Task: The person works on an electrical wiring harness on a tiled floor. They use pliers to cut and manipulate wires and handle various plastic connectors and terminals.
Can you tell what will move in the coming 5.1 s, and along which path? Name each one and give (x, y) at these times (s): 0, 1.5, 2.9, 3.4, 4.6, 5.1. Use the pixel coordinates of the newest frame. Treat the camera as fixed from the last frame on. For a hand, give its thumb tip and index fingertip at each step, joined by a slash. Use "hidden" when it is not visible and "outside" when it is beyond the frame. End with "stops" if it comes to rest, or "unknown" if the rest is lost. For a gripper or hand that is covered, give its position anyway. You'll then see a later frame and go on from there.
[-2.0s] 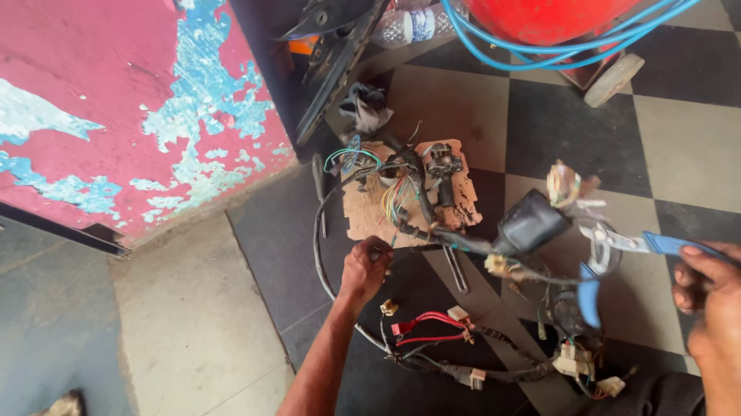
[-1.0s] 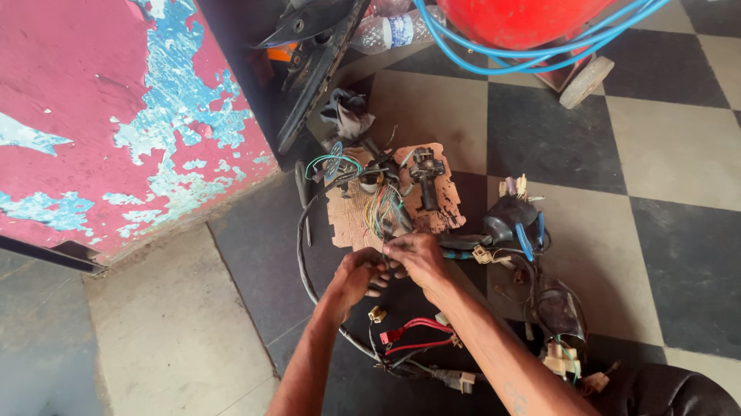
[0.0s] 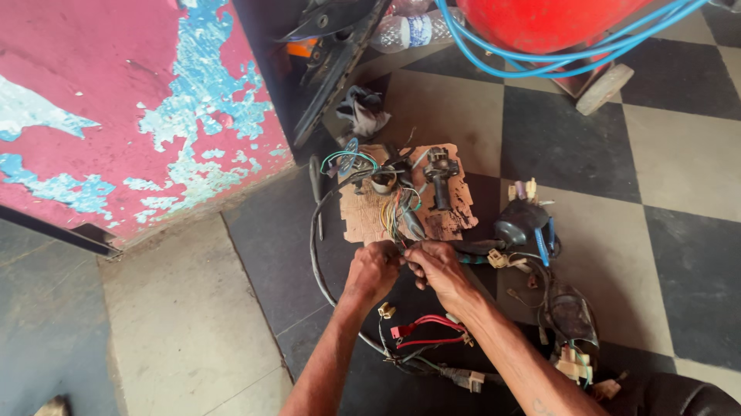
left hand: (395, 257)/(398, 254) (393, 251)/(393, 257) (391, 266)/(388, 264) (380, 261)/(385, 256) (396, 253)/(397, 255) (397, 250)/(397, 253)
right hand: (407, 250)/(409, 262) (398, 246)/(401, 251) (408, 232)/(401, 242) (403, 254)/(402, 250) (416, 261)/(412, 256) (407, 246)/(402, 250)

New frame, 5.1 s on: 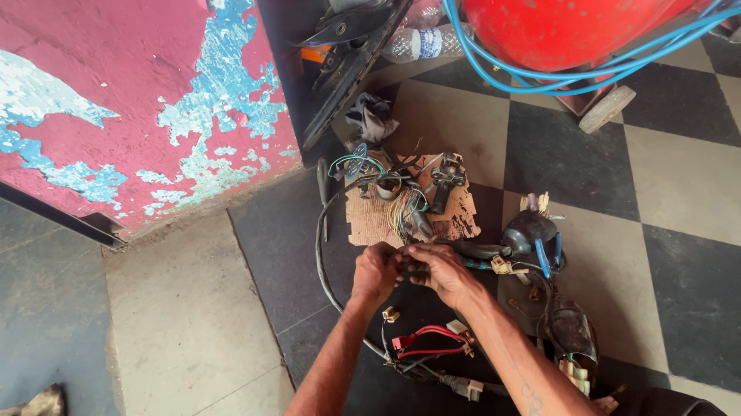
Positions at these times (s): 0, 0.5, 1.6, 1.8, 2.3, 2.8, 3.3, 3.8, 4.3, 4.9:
left hand: (400, 254)/(400, 258) (396, 251)/(394, 254) (397, 250)/(397, 252) (399, 251)/(402, 267) (404, 254)/(404, 260) (394, 282)/(382, 276) (383, 238)/(381, 241) (372, 239)/(376, 242) (377, 239)/(378, 243) (379, 239)/(377, 243)
right hand: (411, 250)/(405, 255) (406, 253)/(403, 255) (417, 245)/(417, 254) (422, 243)/(417, 256) (415, 248)/(412, 250) (413, 254)/(411, 241) (404, 252)/(403, 247) (470, 247)/(470, 234) (566, 275)/(544, 254) (582, 273)/(589, 250)

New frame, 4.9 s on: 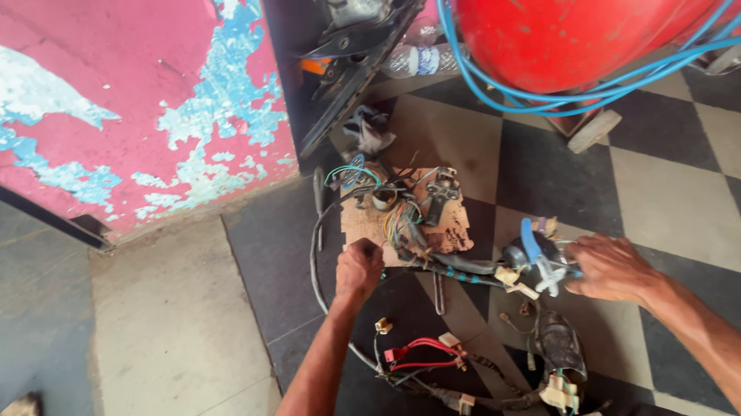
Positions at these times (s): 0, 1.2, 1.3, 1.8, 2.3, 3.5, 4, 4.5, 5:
blue-handled pliers: (544, 257) (606, 211) (633, 208) (555, 251) (449, 255) (455, 269) (452, 269) (450, 250) (441, 255)
black wiring harness with connectors: (420, 252) (441, 254) (441, 253) (447, 250) (447, 250) (432, 249) stops
left hand: (378, 248)/(376, 252) (393, 243)/(388, 246) (393, 244)/(387, 244) (480, 240)/(464, 227) (438, 231)/(450, 237) (402, 249)/(411, 243) (404, 237)/(399, 242) (408, 237)/(410, 231) (411, 239)/(414, 232)
right hand: (575, 287)/(583, 264) (597, 247)/(625, 247) (609, 245)/(651, 246) (571, 236)/(556, 218) (436, 276)/(454, 209) (443, 283)/(431, 265) (442, 283)/(430, 264) (450, 281)/(449, 251) (445, 282)/(446, 239)

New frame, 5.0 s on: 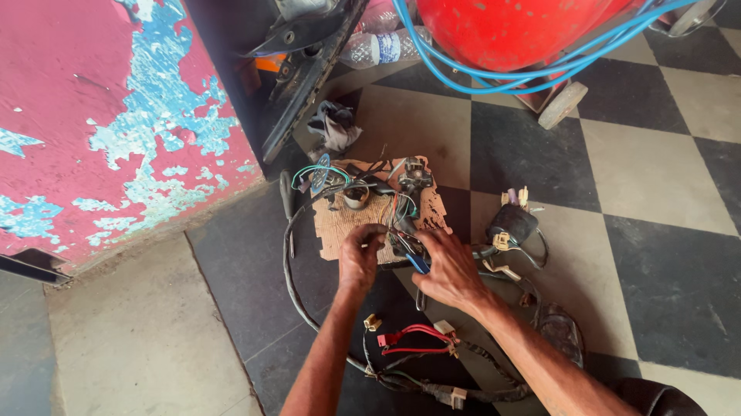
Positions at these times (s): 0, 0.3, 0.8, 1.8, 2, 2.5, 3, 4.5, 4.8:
blue-handled pliers: (412, 253) (417, 245) (414, 245) (415, 242) (414, 242) (414, 241) (413, 238) (422, 242) (422, 242)
left hand: (385, 237)/(388, 229) (393, 230)/(387, 229) (396, 231)/(390, 230) (396, 230)/(392, 229) (395, 230)/(391, 229) (396, 230)/(392, 229) (396, 225)/(393, 229) (404, 224)/(402, 222) (405, 224)/(402, 223)
right hand: (422, 278)/(420, 234) (422, 276)/(421, 235) (420, 268)/(416, 227) (419, 265)/(423, 226) (417, 267)/(419, 226) (418, 263)/(421, 232) (411, 262)/(409, 247) (420, 264)/(431, 224) (422, 262)/(432, 224)

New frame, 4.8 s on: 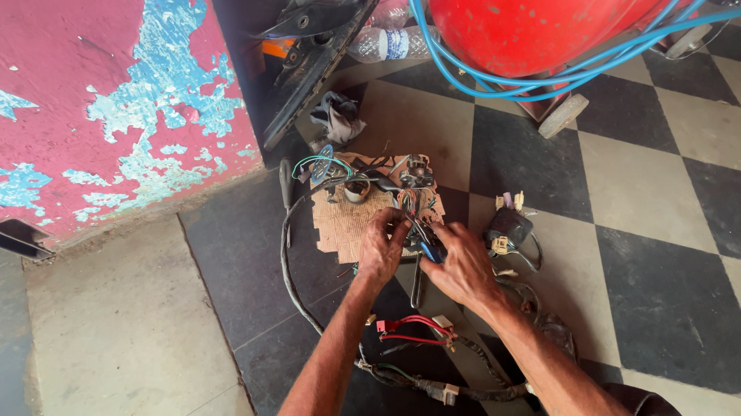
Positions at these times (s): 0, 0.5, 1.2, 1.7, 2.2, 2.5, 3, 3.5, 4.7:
blue-handled pliers: (426, 243) (436, 238) (426, 246) (441, 249) (441, 258) (462, 232) (452, 256) (428, 291) (425, 294)
black wiring harness with connectors: (413, 237) (414, 237) (413, 238) (417, 238) (419, 238) (421, 243) (415, 251) (409, 251) (405, 253)
left hand: (409, 223)/(407, 222) (408, 222)/(406, 223) (406, 224)/(404, 224) (434, 245)/(426, 225) (438, 254)/(424, 237) (414, 246)/(405, 245) (412, 245)/(402, 239) (389, 243)/(386, 243) (371, 238)/(364, 227)
right hand: (425, 263)/(436, 225) (429, 262)/(440, 233) (442, 268)/(432, 232) (452, 271)/(442, 240) (452, 278)/(442, 246) (441, 257)/(449, 232) (439, 282)/(446, 259) (425, 315)/(433, 263) (423, 319)/(430, 261)

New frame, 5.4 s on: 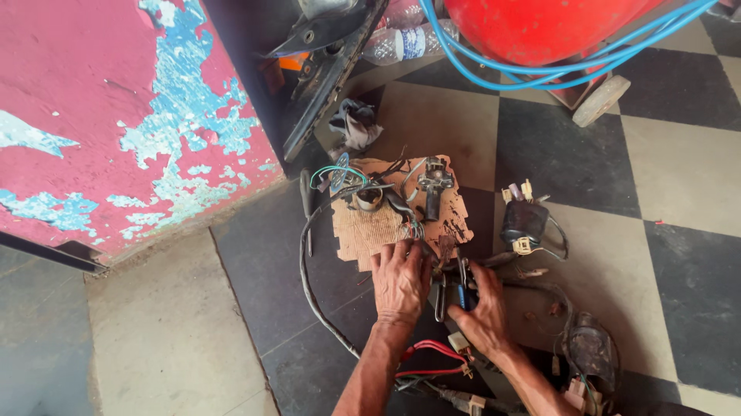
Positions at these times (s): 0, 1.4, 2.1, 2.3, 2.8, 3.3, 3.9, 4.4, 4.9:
blue-handled pliers: (464, 289) (417, 286) (440, 246) (438, 243) (422, 252) (403, 259) (393, 258) (392, 264) (405, 265)
black wiring harness with connectors: (428, 258) (417, 248) (417, 223) (417, 223) (405, 231) (390, 241) (383, 245) stops
left hand: (423, 260)/(417, 243) (401, 230)/(399, 235) (405, 200)/(410, 200) (403, 198)/(406, 203) (389, 207)/(392, 207) (372, 230)/(372, 230) (366, 228)/(367, 236) (366, 234)/(365, 235) (376, 247)/(381, 229)
right hand: (453, 311)/(471, 263) (425, 318)/(413, 256) (444, 226)/(421, 221) (441, 226)/(420, 227) (426, 230)/(414, 237) (402, 239)/(391, 243) (391, 236)/(382, 246) (388, 249)/(379, 252) (411, 266)/(390, 258)

